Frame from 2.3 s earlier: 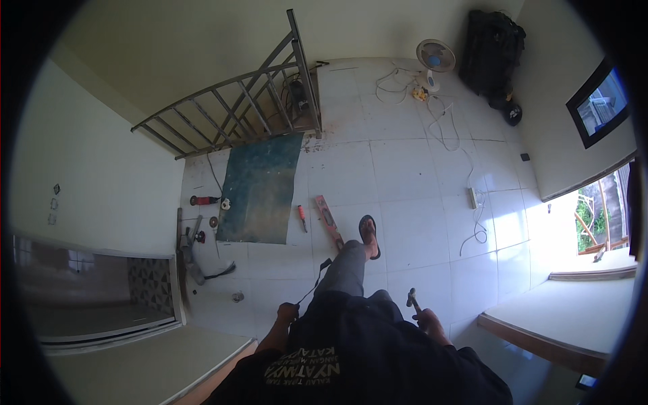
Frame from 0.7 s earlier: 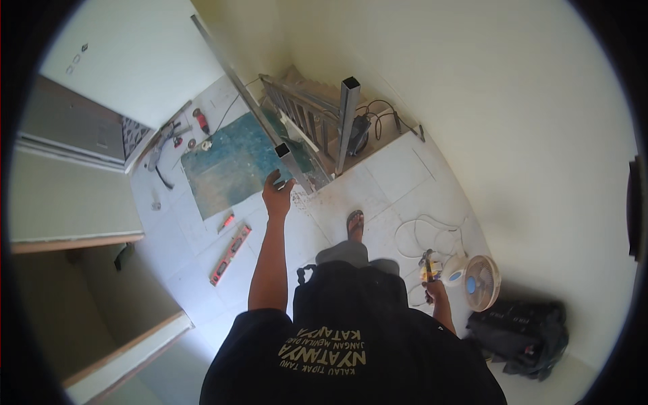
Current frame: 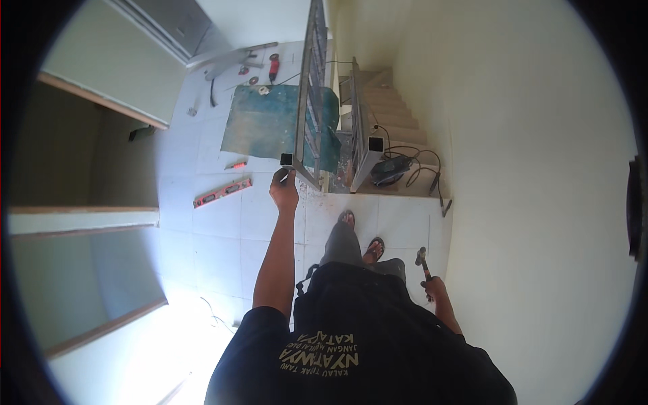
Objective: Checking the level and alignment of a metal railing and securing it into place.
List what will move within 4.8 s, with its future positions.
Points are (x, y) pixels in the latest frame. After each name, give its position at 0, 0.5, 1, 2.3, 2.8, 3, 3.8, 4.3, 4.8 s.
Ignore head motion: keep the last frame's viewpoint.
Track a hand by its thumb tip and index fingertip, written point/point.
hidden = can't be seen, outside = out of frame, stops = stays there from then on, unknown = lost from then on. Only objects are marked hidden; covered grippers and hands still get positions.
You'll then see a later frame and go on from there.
ball-peen hammer: (425, 268) (446, 208) (443, 161) (452, 154) (454, 166) (457, 169) (442, 203) (378, 242) (314, 239)
left hand: (292, 171)/(286, 170) (298, 186)/(292, 185) (362, 255)/(357, 261) (250, 205)/(255, 191) (287, 208)/(294, 210) (346, 250)/(352, 254) (327, 271)/(327, 271) (286, 331)/(289, 332) (225, 303)/(228, 303)
right hand: (422, 284)/(427, 288) (451, 226)/(456, 228) (451, 173)/(456, 171) (461, 169)/(468, 168) (456, 175)/(463, 176) (458, 181)/(464, 182) (444, 209)/(449, 209) (391, 252)/(398, 252) (323, 252)/(327, 254)

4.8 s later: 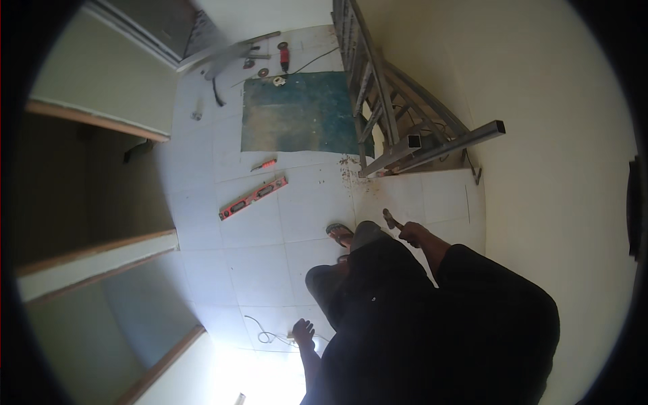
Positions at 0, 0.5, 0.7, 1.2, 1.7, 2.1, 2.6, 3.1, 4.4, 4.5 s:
ball-peen hammer: (398, 225) (358, 221) (331, 198) (299, 137) (315, 143) stops
red spirit level: (253, 197) (253, 197) (253, 197) (253, 197) (282, 145) (340, 163) (320, 161) (325, 157) (384, 175) (385, 176)
left hand: (301, 319)/(302, 317) (246, 248)/(244, 249) (248, 228)/(241, 222) (289, 169)/(289, 155) (280, 154)/(277, 142) (340, 173)/(343, 158) (336, 152)/(344, 145) (324, 143)/(335, 142) (269, 145)/(265, 143) (269, 146)/(264, 143)
right hand: (404, 237)/(408, 237) (362, 235)/(369, 236) (336, 210)/(341, 209) (311, 148)/(312, 145) (313, 146)/(318, 142) (331, 174)/(339, 168) (348, 197)/(359, 193) (330, 164)/(343, 158) (388, 175)/(398, 172) (388, 174)/(398, 171)

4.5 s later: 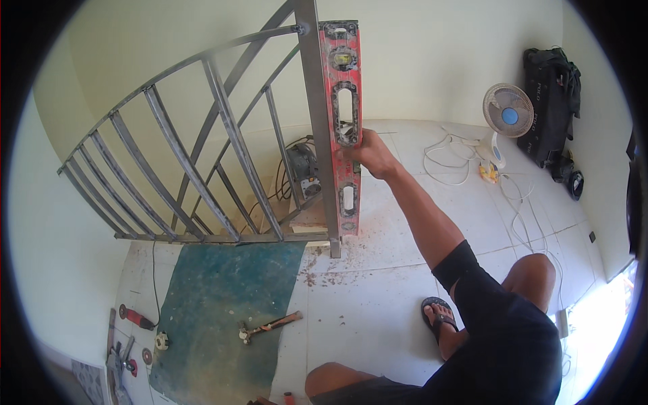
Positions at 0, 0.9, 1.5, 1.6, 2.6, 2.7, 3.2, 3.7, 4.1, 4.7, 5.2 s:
ball-peen hammer: (269, 326) (269, 326) (269, 326) (269, 326) (269, 326) (269, 326) (269, 326) (269, 326) (266, 327) (295, 329) (433, 226)
left hand: (258, 397)/(252, 403) (266, 390)/(257, 394) (255, 383)/(249, 386) (255, 383)/(249, 385) (263, 398)/(253, 401) (262, 397)/(253, 400) (266, 398)/(257, 403) (263, 398)/(253, 403) (262, 397)/(252, 402) (253, 392)/(248, 400) (378, 142)/(319, 109)
right hand: (342, 155)/(337, 141) (388, 261)/(392, 255) (373, 279)/(378, 276) (374, 280)/(377, 277) (360, 309)/(358, 295) (360, 312)/(356, 296) (366, 319)/(358, 299) (362, 316)/(354, 299) (296, 331)/(289, 320) (304, 346)/(312, 340) (408, 237)/(415, 244)

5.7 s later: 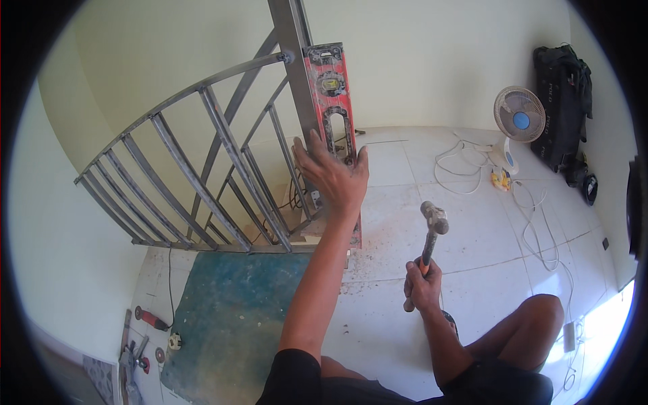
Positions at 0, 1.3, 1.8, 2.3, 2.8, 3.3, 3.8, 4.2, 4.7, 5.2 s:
ball-peen hammer: (426, 253) (303, 306) (308, 301) (311, 300) (311, 301) (282, 322) (229, 370) (228, 360) (344, 216) (338, 109)
red spirit level: (341, 147) (340, 155) (339, 153) (340, 154) (339, 153) (302, 253) (300, 345) (290, 348) (270, 316) (270, 316)
left hand: (362, 151)/(310, 133) (292, 282)/(303, 296) (302, 276)/(312, 291) (305, 275)/(314, 289) (304, 276)/(313, 288) (268, 301)/(281, 313) (201, 367)/(220, 373) (199, 352)/(218, 360) (274, 201)/(263, 178) (244, 92)/(236, 86)
right hand: (409, 263)/(415, 270) (335, 181)/(337, 166) (339, 180)/(337, 166) (339, 180)/(338, 167) (339, 181)/(338, 166) (328, 283)/(325, 268) (265, 355)/(258, 345) (264, 354)/(256, 346) (333, 250)/(327, 227) (336, 118)/(331, 132)

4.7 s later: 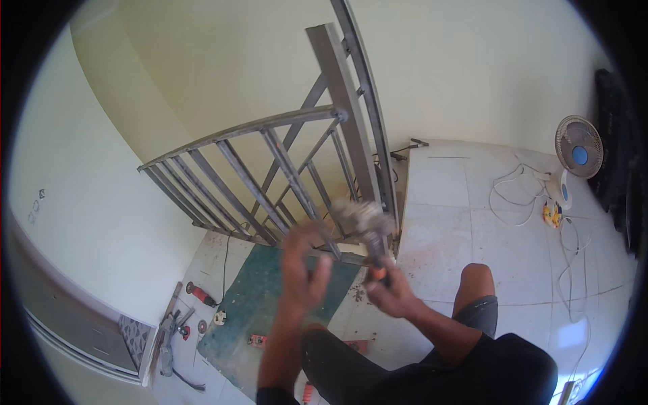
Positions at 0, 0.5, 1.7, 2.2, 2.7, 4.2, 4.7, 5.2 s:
ball-peen hammer: (378, 258) (384, 159) (423, 149) (405, 154) (427, 244) (377, 325) stops
left hand: (317, 247)/(309, 226) (296, 127)/(288, 120) (296, 127)/(289, 120) (296, 123)/(289, 116) (307, 121)/(300, 113) (355, 353)/(345, 349) (316, 391)/(309, 392) (227, 396)/(228, 401)
right hand: (364, 285)/(363, 263) (380, 171)/(376, 181) (400, 162)/(393, 178) (382, 164)/(381, 177) (417, 252)/(416, 256) (386, 332)/(385, 319) (254, 277)/(253, 266) (185, 167)/(187, 144)

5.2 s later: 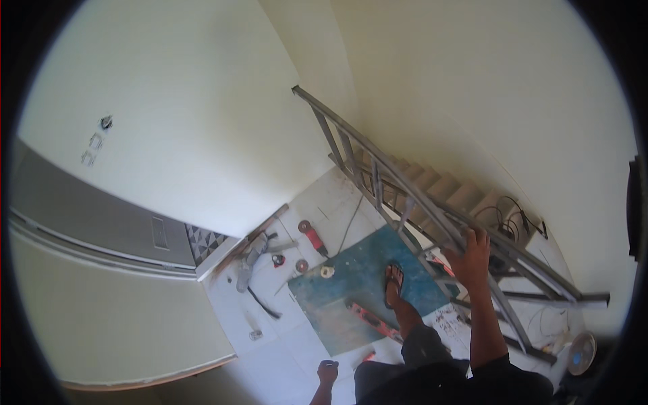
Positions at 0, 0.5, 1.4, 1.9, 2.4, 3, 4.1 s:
left hand: (336, 361)/(332, 361) (334, 160)/(326, 161) (324, 108)/(323, 110) (324, 112)/(324, 113) (313, 112)/(295, 105) (491, 267)/(501, 255) (474, 284)/(479, 270)
right hand: (450, 254)/(465, 231) (441, 249)/(449, 243) (459, 267)/(462, 270) (457, 272)/(461, 270) (421, 244)/(426, 238) (417, 230)/(427, 225) (375, 383)/(370, 384)

